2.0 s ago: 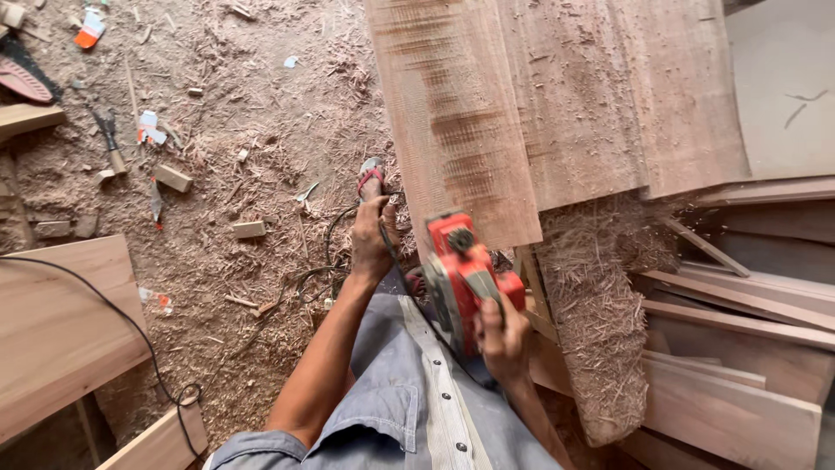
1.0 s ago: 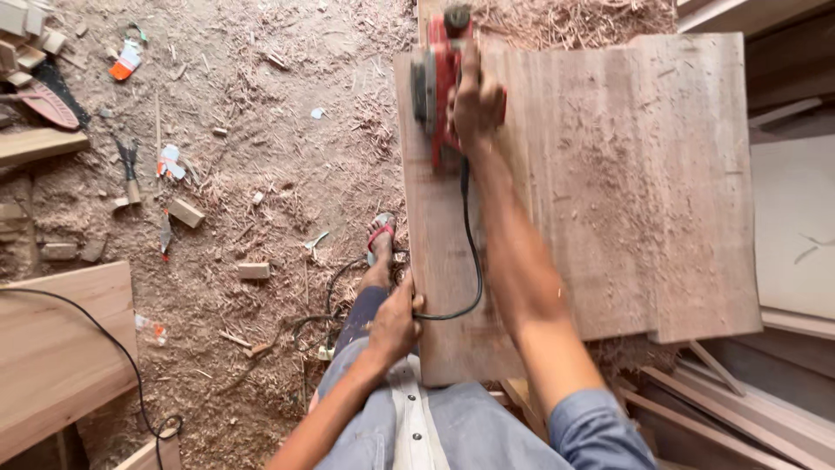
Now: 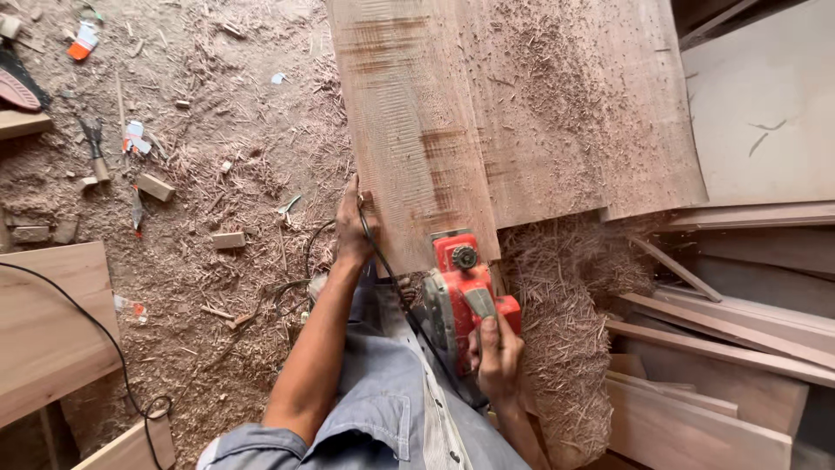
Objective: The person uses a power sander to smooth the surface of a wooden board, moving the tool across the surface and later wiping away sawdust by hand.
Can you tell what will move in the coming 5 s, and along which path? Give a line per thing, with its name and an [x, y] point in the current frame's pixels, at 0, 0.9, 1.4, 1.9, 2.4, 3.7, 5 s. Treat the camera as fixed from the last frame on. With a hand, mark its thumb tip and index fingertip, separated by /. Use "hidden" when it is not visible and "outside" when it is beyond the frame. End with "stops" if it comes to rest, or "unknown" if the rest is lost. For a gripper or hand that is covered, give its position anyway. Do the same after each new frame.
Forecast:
red electric hand planer: [465, 300] outside [429, 86] [489, 282] [447, 79] [518, 289] [470, 117]
black power cord: [401, 298] [410, 202] [390, 275] [416, 266] [419, 261] [424, 273] [412, 259]
left hand: [366, 189]/[358, 171] [376, 200]/[357, 177] [313, 200]/[312, 189] [370, 157]/[366, 143] [367, 152]/[367, 142] [358, 167]/[352, 152] [367, 169]/[364, 161]
right hand: [488, 319]/[471, 318] outside [451, 70]/[441, 97] [520, 299]/[498, 304] [468, 54]/[454, 81] [544, 305]/[524, 319] [498, 109]/[485, 137]

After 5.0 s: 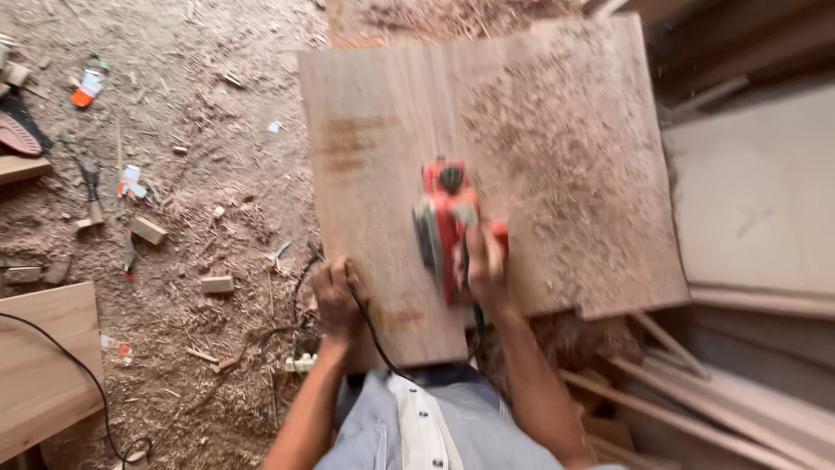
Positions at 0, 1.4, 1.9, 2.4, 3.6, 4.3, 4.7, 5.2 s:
red electric hand planer: [449, 230] [448, 81] [515, 350] [491, 210] [536, 366] [485, 43] [500, 160] [545, 351]
black power cord: [389, 363] [427, 307] [428, 351] [433, 335] [447, 328] [463, 284] [450, 319] [440, 329]
thin wooden pencil: hidden [338, 285] [359, 275] [376, 262] [374, 275] [379, 272] [373, 275] [367, 282]
left hand: [348, 268]/[345, 259] [369, 272]/[364, 265] [394, 270]/[396, 260] [410, 269]/[415, 253] [412, 274]/[417, 262] [419, 273]/[419, 257] [415, 274]/[415, 263] [405, 278]/[406, 266]
right hand: [476, 226]/[464, 248] [478, 49]/[461, 89] [548, 374]/[526, 388] [526, 195]/[502, 221] [576, 393]/[548, 392] [515, 4]/[492, 44] [544, 156]/[508, 155] [581, 376]/[555, 387]

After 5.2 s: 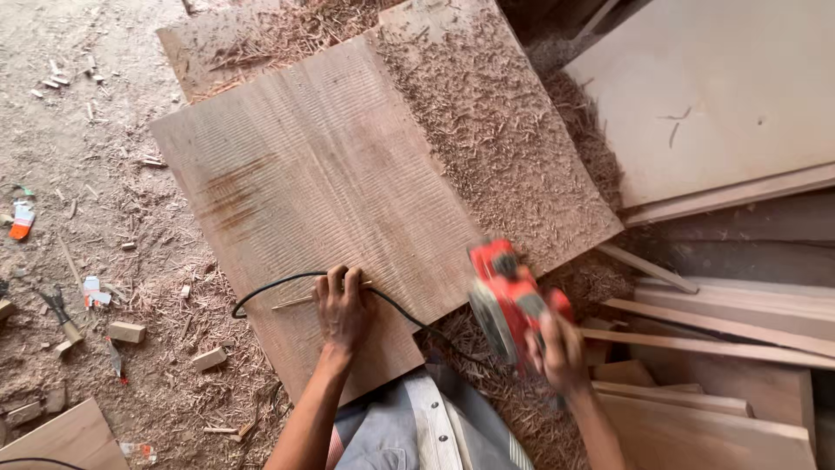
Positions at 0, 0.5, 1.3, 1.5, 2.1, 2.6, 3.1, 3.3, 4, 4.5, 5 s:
red electric hand planer: [510, 304] [396, 68] [530, 295] [550, 310] [419, 55] [435, 95] [578, 318] [549, 243] [414, 25] [581, 295] [533, 166]
black power cord: [408, 316] [423, 292] [422, 281] [440, 278] [457, 271] [462, 282] [445, 284] [449, 284] [449, 249] [442, 279] [444, 290]
thin wooden pencil: [322, 296] [328, 291] [351, 257] [371, 247] [380, 246] [381, 252] [375, 261] [376, 261] [378, 250] [361, 258] [366, 263]
left hand: [360, 280]/[356, 268] [373, 280]/[366, 265] [392, 256]/[387, 243] [411, 256]/[412, 238] [422, 260]/[422, 240] [422, 264]/[422, 242] [410, 263]/[411, 245] [419, 266]/[414, 241] [422, 260]/[417, 232] [409, 240]/[393, 225] [406, 258]/[404, 227]
right hand: [548, 317]/[531, 334] [400, 27]/[396, 25] [572, 310]/[552, 324] [597, 321]/[571, 330] [440, 12]/[428, 52] [466, 72]/[442, 84] [627, 340]/[602, 358] [591, 248]/[573, 273] outside/[418, 8] [630, 305]/[608, 328] [576, 150]/[560, 184]

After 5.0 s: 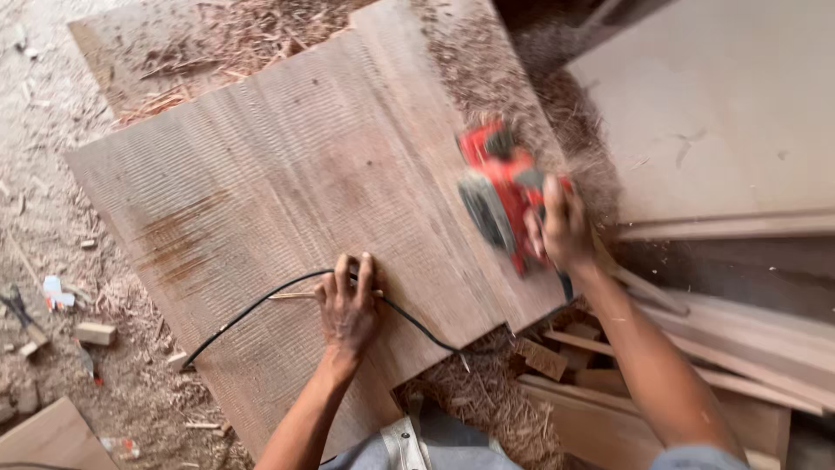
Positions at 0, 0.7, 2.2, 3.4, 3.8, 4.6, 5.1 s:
red electric hand planer: [506, 193] [430, 77] [452, 35] [452, 10] [466, 42] [586, 229] outside
black power cord: [411, 321] [418, 317] [425, 290] [428, 305] [426, 315] [420, 327] [423, 289]
left hand: [371, 285]/[366, 254] [374, 292]/[369, 257] [383, 290]/[375, 254] [384, 276]/[373, 260] [376, 277]/[370, 262] [370, 286]/[367, 273] [377, 273]/[372, 259]
right hand: [553, 180]/[536, 212] [457, 50]/[450, 83] outside/[474, 36] outside outside/[491, 41] [638, 226]/[605, 233] outside

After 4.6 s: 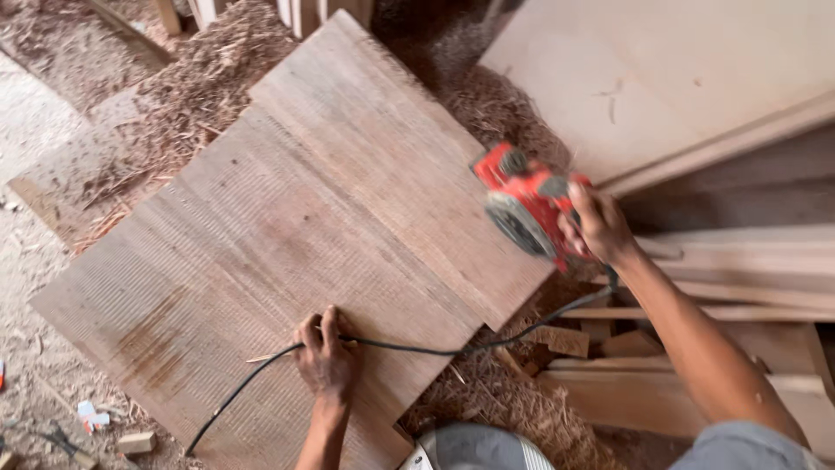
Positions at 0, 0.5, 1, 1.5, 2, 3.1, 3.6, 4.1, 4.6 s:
red electric hand planer: [530, 205] [345, 5] [460, 114] [638, 357] [569, 393] [621, 328] [617, 307] [596, 268] [584, 250]
black power cord: [398, 346] [392, 308] [406, 335] [428, 405] [463, 453] [463, 417] [375, 379] [421, 293] [422, 296]
thin wooden pencil: [303, 351] [305, 333] [306, 338] [313, 392] [486, 352] hidden [257, 401] [307, 313] [315, 318]
left hand: [338, 319]/[331, 307] [344, 304]/[335, 292] [343, 308]/[335, 296] [358, 377]/[356, 342] [560, 365]/[539, 313] [401, 442]/[416, 413] [322, 394]/[316, 386] [357, 294]/[352, 288] [366, 294]/[356, 290]
right hand: [575, 189]/[551, 204] outside [487, 74]/[491, 121] [705, 356]/[664, 364] [608, 402]/[584, 413] [647, 324]/[636, 341] [666, 295]/[645, 314] [642, 257]/[621, 270] [628, 236]/[617, 257]

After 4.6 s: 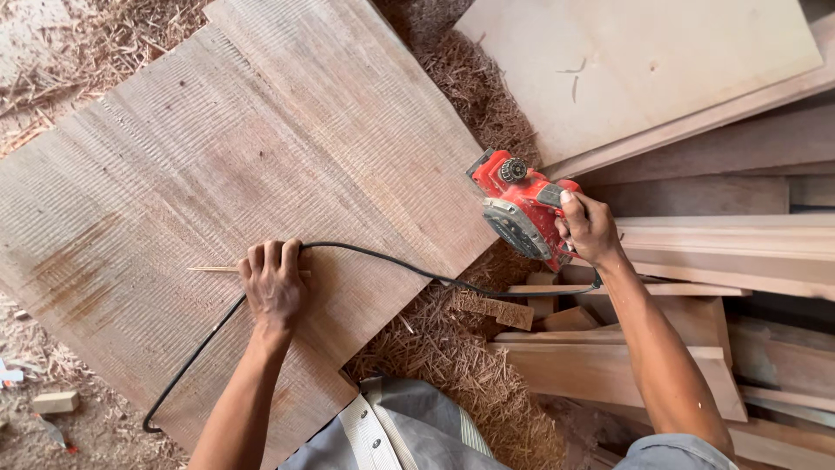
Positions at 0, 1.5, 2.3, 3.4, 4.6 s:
red electric hand planer: [524, 209] [432, 80] outside [453, 53] [495, 197]
black power cord: [365, 252] [367, 239] [367, 222] [366, 234] [375, 270]
thin wooden pencil: [248, 270] [251, 258] [258, 255] [255, 246] [262, 267]
left hand: [305, 247]/[295, 244] [310, 239]/[298, 233] [314, 240]/[303, 226] [314, 248]/[302, 219] [323, 255]/[307, 241]
right hand: [565, 194]/[555, 217] [460, 43]/[463, 82] outside [497, 33]/[487, 65] [524, 186]/[525, 211]

